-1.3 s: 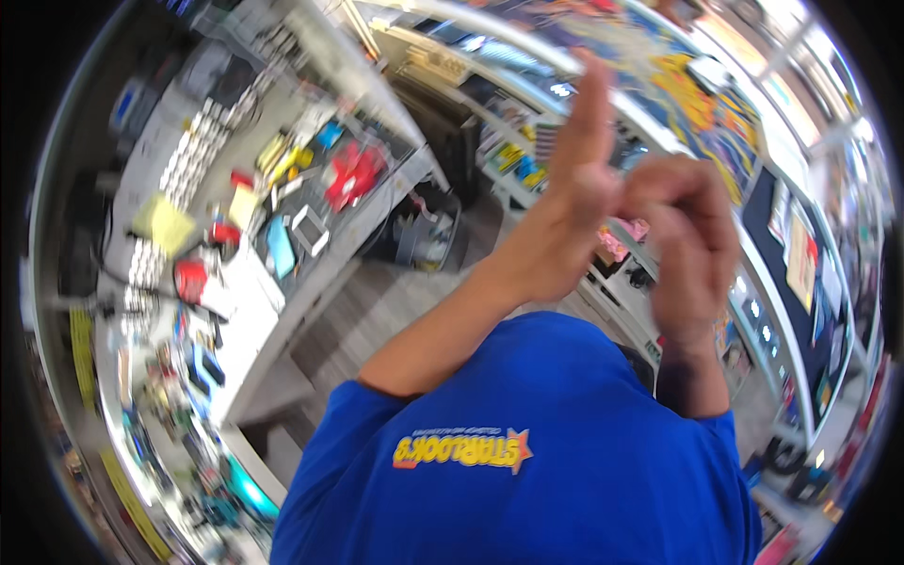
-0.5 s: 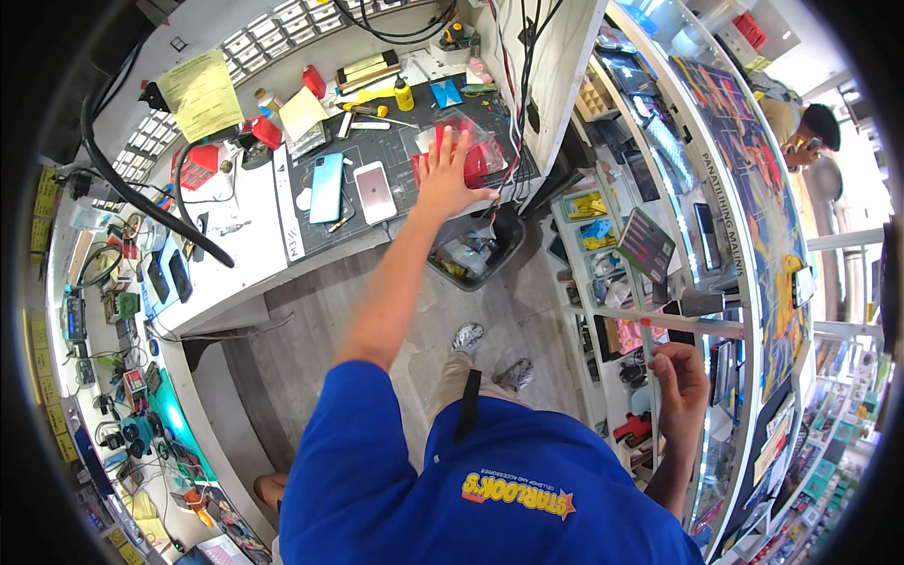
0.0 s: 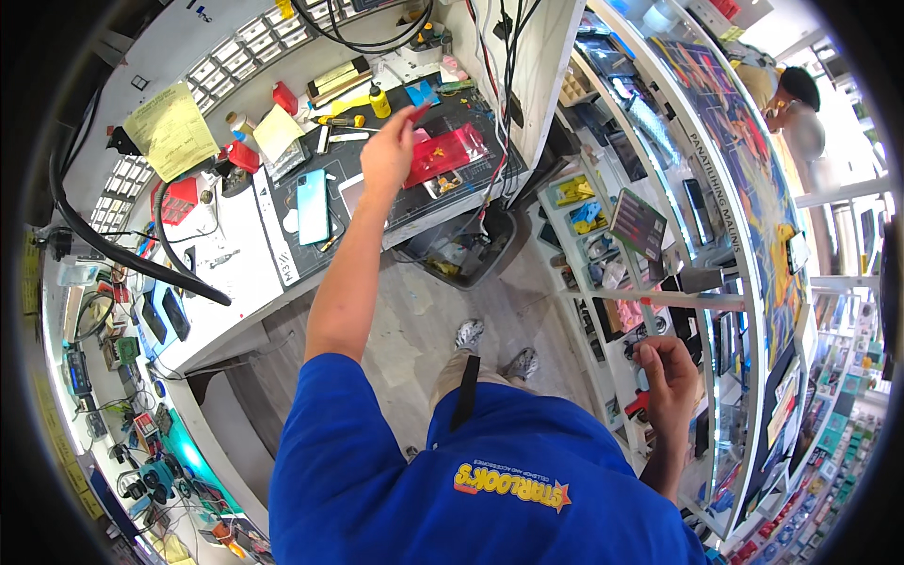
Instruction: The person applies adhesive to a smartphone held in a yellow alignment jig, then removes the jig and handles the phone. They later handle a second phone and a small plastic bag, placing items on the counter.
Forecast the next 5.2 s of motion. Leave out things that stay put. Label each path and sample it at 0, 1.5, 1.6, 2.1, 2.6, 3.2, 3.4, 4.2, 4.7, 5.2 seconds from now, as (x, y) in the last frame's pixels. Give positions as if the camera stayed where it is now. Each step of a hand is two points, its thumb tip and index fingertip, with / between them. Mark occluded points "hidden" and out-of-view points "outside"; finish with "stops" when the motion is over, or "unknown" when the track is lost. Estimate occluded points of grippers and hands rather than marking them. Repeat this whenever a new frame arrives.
red plastic packaging: (444, 153) (459, 144) (460, 131) (486, 301) (435, 249) stops
left hand: (410, 127)/(409, 117) (447, 171)/(438, 143) (442, 153)/(439, 141) (485, 296)/(491, 292) (495, 310)/(495, 311) (598, 416)/(586, 405) (622, 413)/(615, 390) (587, 262)/(582, 274) (544, 332)/(537, 337) (579, 334)/(579, 323)
right hand: (643, 350)/(642, 350) (647, 354)/(641, 359) (646, 352)/(640, 356) (628, 357)/(625, 359) (621, 364)/(615, 366) (554, 366)/(534, 357) (628, 326)/(564, 323) (621, 347)/(560, 272) (565, 344)/(529, 347) (600, 350)/(578, 324)

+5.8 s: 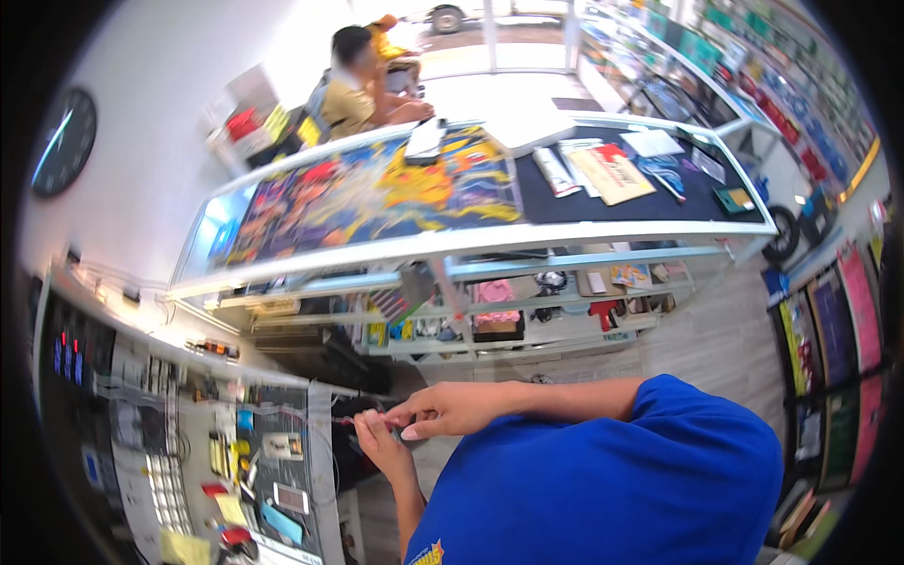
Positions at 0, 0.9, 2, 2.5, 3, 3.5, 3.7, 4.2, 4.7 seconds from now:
white foam tray: (528, 130) (550, 121) (483, 181) stops
phone screen panel with metal back: hidden (698, 141) (698, 141) (698, 141) (683, 144) (698, 125) (693, 146) (657, 169) (598, 153)
left hand: (368, 414)/(383, 426) (518, 148)/(495, 136) (464, 220)/(445, 154) (481, 171)/(469, 146) (630, 177)/(597, 151) (642, 151)/(629, 146) (657, 121)/(652, 130) (633, 180)/(631, 184) (587, 182)/(588, 183)
right hand: (409, 432)/(389, 414) (681, 199)/(665, 198) (670, 201)/(655, 207) (709, 187)/(700, 185) (698, 158)/(691, 145) (716, 124)/(705, 126) (710, 135)/(698, 140) (655, 122)/(649, 135) (620, 152)/(610, 172)

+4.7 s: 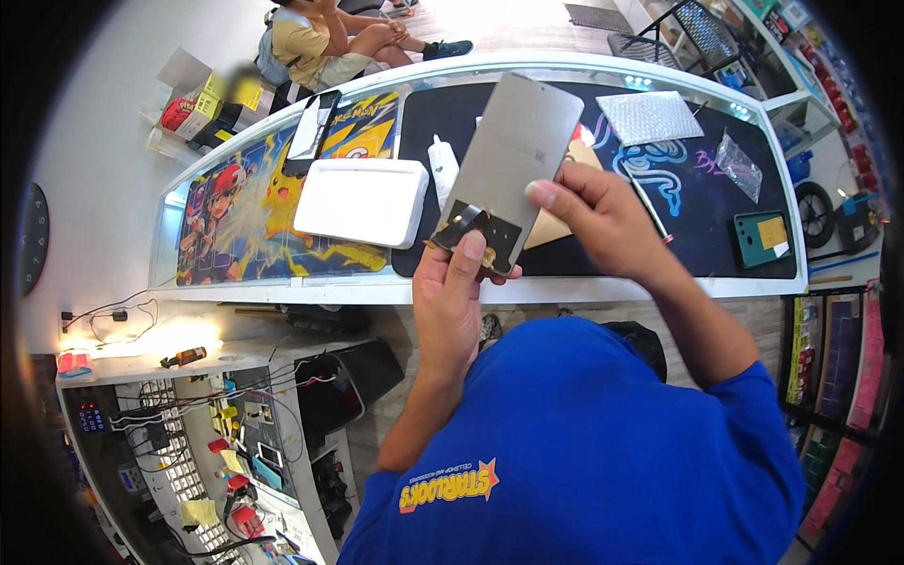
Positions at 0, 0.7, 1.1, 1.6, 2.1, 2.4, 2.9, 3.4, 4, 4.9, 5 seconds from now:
white foam tray: (362, 202) (362, 202) (362, 202) (362, 202) (362, 202) (362, 202) (362, 202) (359, 211) (346, 227) stops
phone screen panel with metal back: (508, 169) (512, 203) (489, 200) (583, 189) (592, 191) (591, 187) (491, 147) (384, 164) (340, 228) (348, 226) (348, 226)
left hand: (468, 235)/(481, 225) (500, 280)/(490, 209) (468, 221)/(491, 212) (569, 212)/(564, 195) (572, 193)/(575, 172) (567, 184)/(583, 168) (451, 181)/(490, 165) (308, 215)/(291, 201) (287, 197)/(294, 186) (730, 265)/(738, 208) (741, 271)/(752, 203)
right hand: (544, 178)/(530, 200) (544, 212)/(549, 237) (520, 197)/(528, 220) (588, 186)/(534, 179) (588, 196)/(563, 183) (591, 188)/(563, 177) (559, 171)/(531, 194) (411, 142)/(436, 144) (342, 216)/(344, 197) (807, 277)/(795, 265) (807, 267)/(795, 256)

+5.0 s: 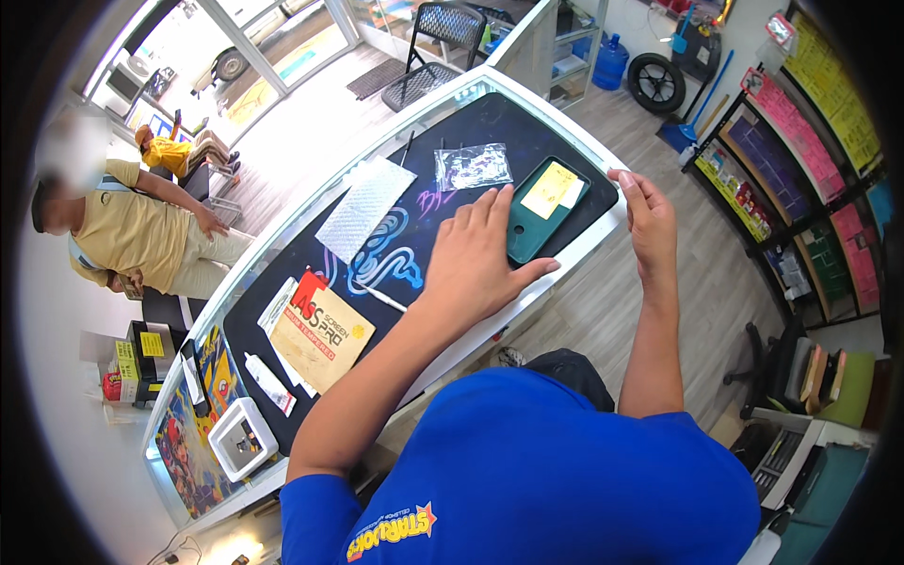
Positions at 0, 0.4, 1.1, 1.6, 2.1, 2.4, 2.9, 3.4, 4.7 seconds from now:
green phone case with yellow note: (545, 208) (526, 218) (440, 274) (283, 314) (173, 405) (154, 418) (201, 396) (297, 335) (293, 341)
small clear plastic bag: (472, 167) (472, 167) (472, 167) (472, 167) (472, 167) (472, 167) (472, 167) (472, 167) (538, 151)
small silver screwdriver with red cap: (386, 299) (386, 299) (386, 299) (386, 299) (386, 299) (386, 299) (361, 299) (379, 293) hidden
left hand: (541, 259)/(504, 188) (512, 261)/(499, 184) (429, 320)/(418, 251) (301, 362)/(251, 307) (181, 466)/(170, 403) (159, 474)/(155, 408) (218, 432)/(177, 392) (319, 367)/(270, 336) (453, 156)/(433, 154)
right hand: (625, 175)/(609, 175) (597, 149)/(583, 154) (516, 230)/(507, 222) (517, 212)/(511, 211) (533, 190)/(527, 185) (550, 174)/(541, 170) (392, 301)/(396, 290) (403, 293)/(418, 281) (544, 169)/(540, 173)

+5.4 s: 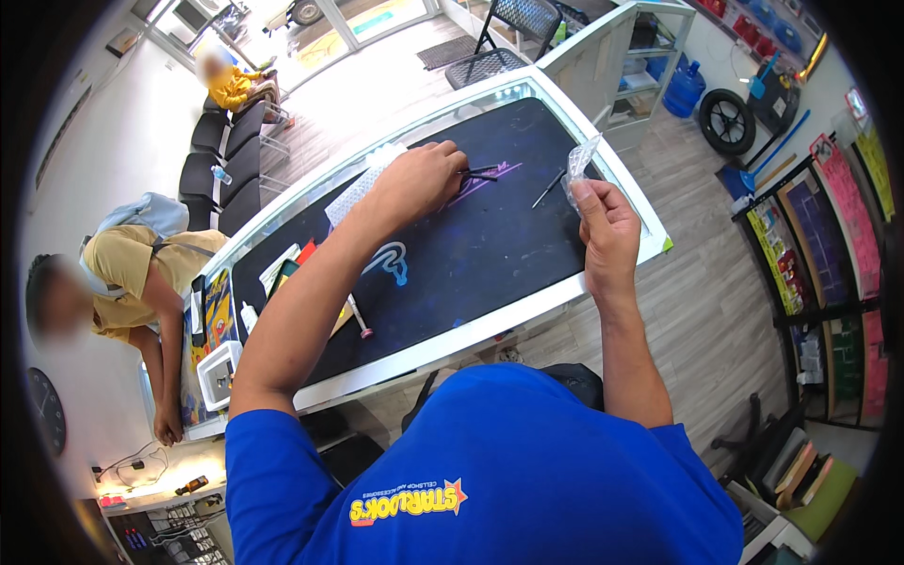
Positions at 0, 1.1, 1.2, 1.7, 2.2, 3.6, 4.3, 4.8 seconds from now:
small clear plastic bag: (579, 167) (593, 167) (600, 166) (611, 168) (608, 181) (370, 270) stops
white glue tube: (249, 316) (249, 316) (249, 316) (249, 316) (249, 316) (173, 384) (204, 435) (257, 520)
bunch of thin black tools: (482, 174) hidden hidden hidden (225, 366) stops
left hand: (458, 175)/(455, 170) (560, 201)/(544, 191) (559, 200)/(544, 191) (252, 305)/(240, 300) (214, 360)/(209, 359) (157, 395)/(160, 376) (195, 433)/(204, 415) (248, 519)/(251, 506)
right hand: (582, 184)/(574, 184) (602, 179)/(596, 177) (609, 177)/(600, 175) (620, 171)/(610, 161) (619, 169)/(615, 161) (471, 240)/(489, 230) (456, 306)/(465, 309) (283, 469)/(284, 465)

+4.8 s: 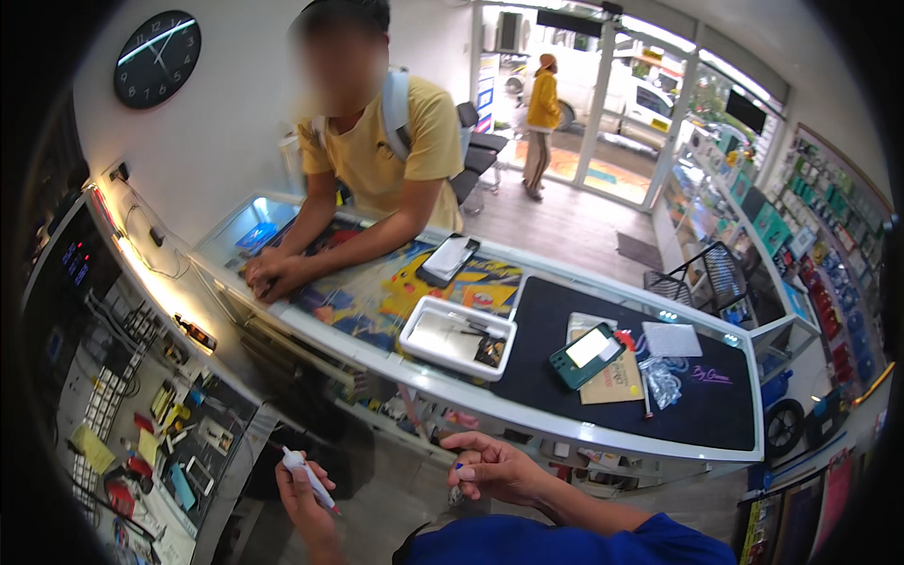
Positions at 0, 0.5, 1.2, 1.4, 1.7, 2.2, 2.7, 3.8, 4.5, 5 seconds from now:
small clear plastic bag: (660, 381) (660, 381) (660, 381) (660, 381) (660, 381) (649, 371) (706, 367) (475, 289) hidden hidden
white glue tube: (308, 477) (236, 473) (231, 398) (234, 398) hidden hidden hidden hidden hidden hidden
left hand: (293, 465)/(302, 453) (234, 469)/(232, 459) (236, 398)/(232, 389) (240, 401)/(233, 389) (223, 418)/(216, 413) (477, 490)/(481, 484) (538, 428)/(544, 424) (415, 362)/(407, 345) (551, 377)/(553, 373) (662, 356)/(641, 339)
right hand: (465, 467)/(463, 464) (421, 461)/(444, 486) (357, 453)/(344, 451) (375, 462)/(366, 453) (441, 457)/(420, 455) (662, 385)/(671, 383) (708, 376)/(703, 381) (490, 307)/(498, 312) (668, 344)/(668, 330) (675, 346)/(680, 343)

